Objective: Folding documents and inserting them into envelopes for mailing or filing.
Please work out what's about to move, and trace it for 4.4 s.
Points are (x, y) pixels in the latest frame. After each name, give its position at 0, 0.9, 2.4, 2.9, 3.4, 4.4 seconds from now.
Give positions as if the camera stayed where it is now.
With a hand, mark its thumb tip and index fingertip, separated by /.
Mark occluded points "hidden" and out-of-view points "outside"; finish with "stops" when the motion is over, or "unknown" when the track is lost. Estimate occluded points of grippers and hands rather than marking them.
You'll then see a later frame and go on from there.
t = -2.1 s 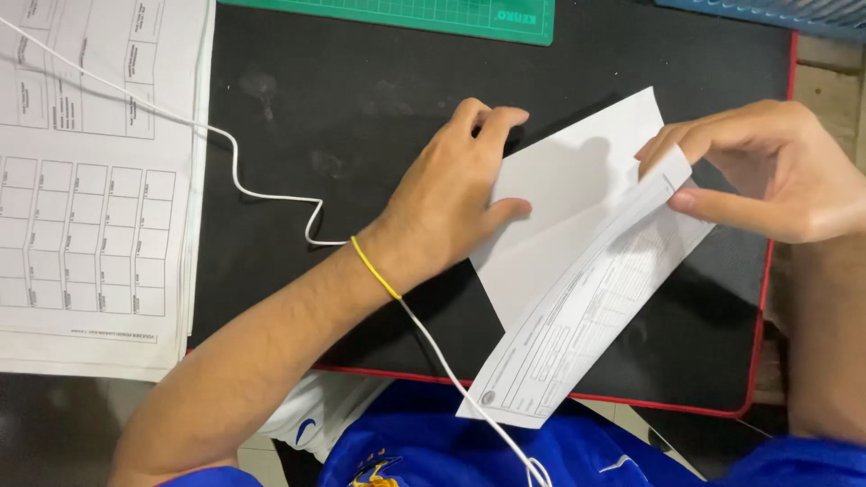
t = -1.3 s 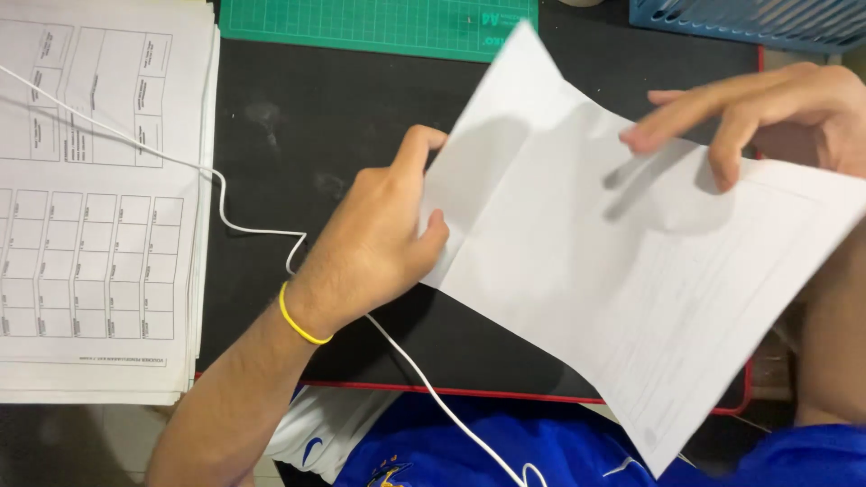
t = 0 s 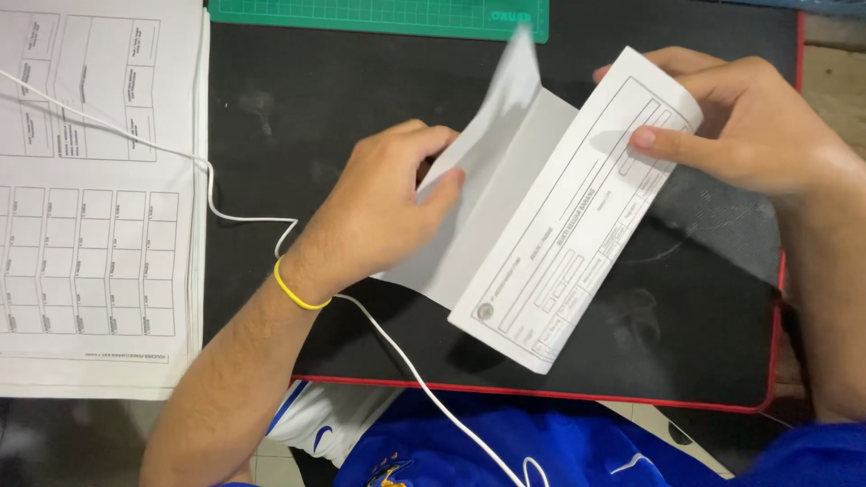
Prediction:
white printed paper form: (548, 216) (567, 259) (495, 188) (563, 131) (616, 222) (557, 219)
left hand: (455, 175)/(453, 182) (525, 176)/(519, 129) (441, 121)/(429, 82) (467, 150)/(458, 106) (471, 199)/(477, 159) (448, 180)/(458, 152)
right hand: (634, 143)/(622, 137) (554, 143)/(567, 116) unknown

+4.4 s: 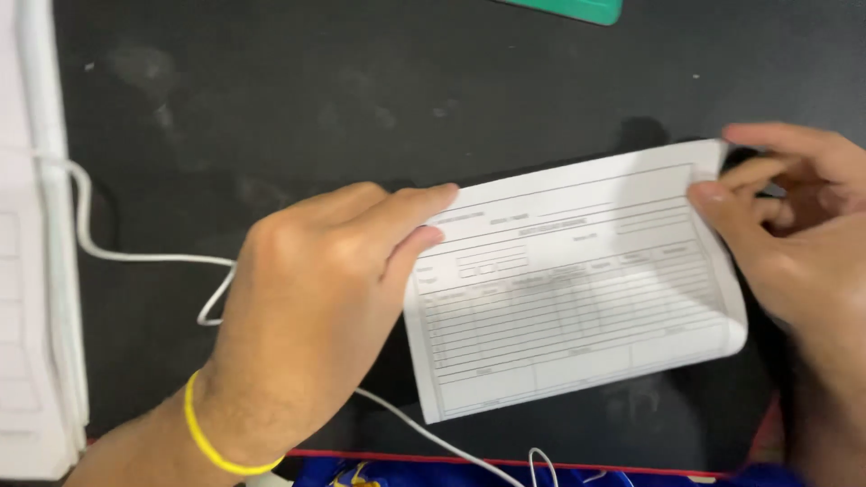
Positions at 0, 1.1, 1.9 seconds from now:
left hand: (431, 231)/(449, 197) (493, 299)/(442, 279) (495, 287)/(469, 239)
right hand: (697, 181)/(731, 133) (703, 240)/(655, 198) (612, 290)/(676, 168)

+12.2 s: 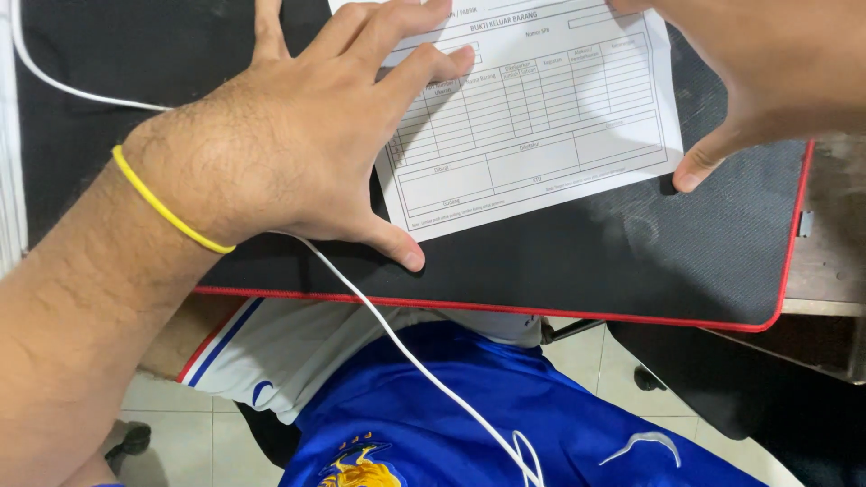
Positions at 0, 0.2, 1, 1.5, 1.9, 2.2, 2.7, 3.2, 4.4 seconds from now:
white printed paper form: (514, 95) (505, 83) (503, 66) (498, 56) (501, 56) (495, 55) (499, 49) outside (663, 108)
left hand: (414, 273)/(458, 50) (413, 270)/(455, 40) (439, 243)/(452, 173) (447, 171)/(463, 198) (456, 189)/(483, 229) (455, 176)/(461, 221) (484, 209)/(469, 234) outside outside

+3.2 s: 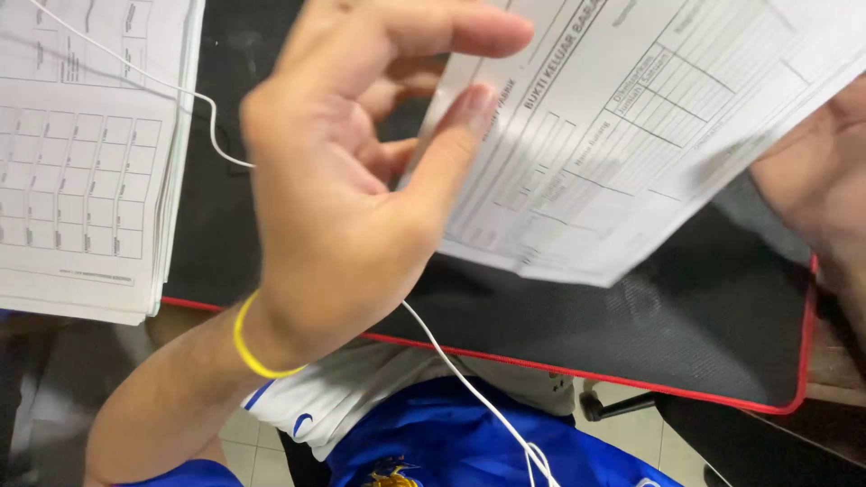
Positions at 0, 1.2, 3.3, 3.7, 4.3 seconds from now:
white printed paper form: (629, 115) (655, 209) (649, 122) (686, 124) (626, 202)
left hand: (507, 125)/(533, 100) (679, 84)/(717, 41) (525, 275)/(606, 105) (508, 283)/(625, 115) (603, 242)/(597, 258)
right hand: (815, 57)/(759, 42) (751, 121)/(733, 113) unknown

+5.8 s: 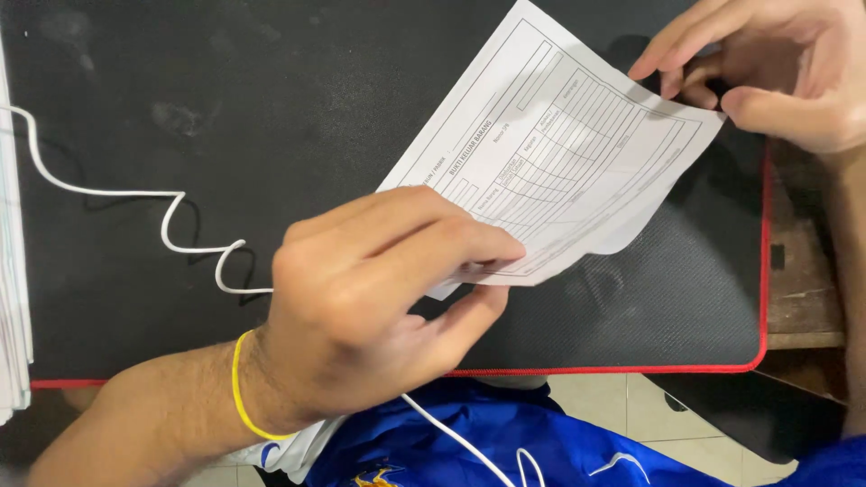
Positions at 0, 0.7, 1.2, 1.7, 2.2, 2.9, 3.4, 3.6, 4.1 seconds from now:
white printed paper form: (541, 169) (551, 182) (548, 180) (539, 187) (533, 189) (567, 262) (554, 266) (553, 268) (552, 274)
left hand: (485, 244)/(500, 261) (536, 385)/(507, 276) (506, 286)/(516, 232) (501, 166)/(452, 114) (527, 65)/(521, 25) (583, 168)/(612, 92) (558, 166)/(603, 114) (555, 172)/(608, 118) (552, 179)/(608, 122)
right hand: (727, 103)/(667, 64) (669, 113)/(667, 103) (675, 72)/(665, 55) (608, 37)/(606, 17) (597, 48)/(595, 30) (618, 122)/(614, 116) (604, 133)/(606, 146) (605, 142)/(612, 148) (610, 145)/(622, 139)

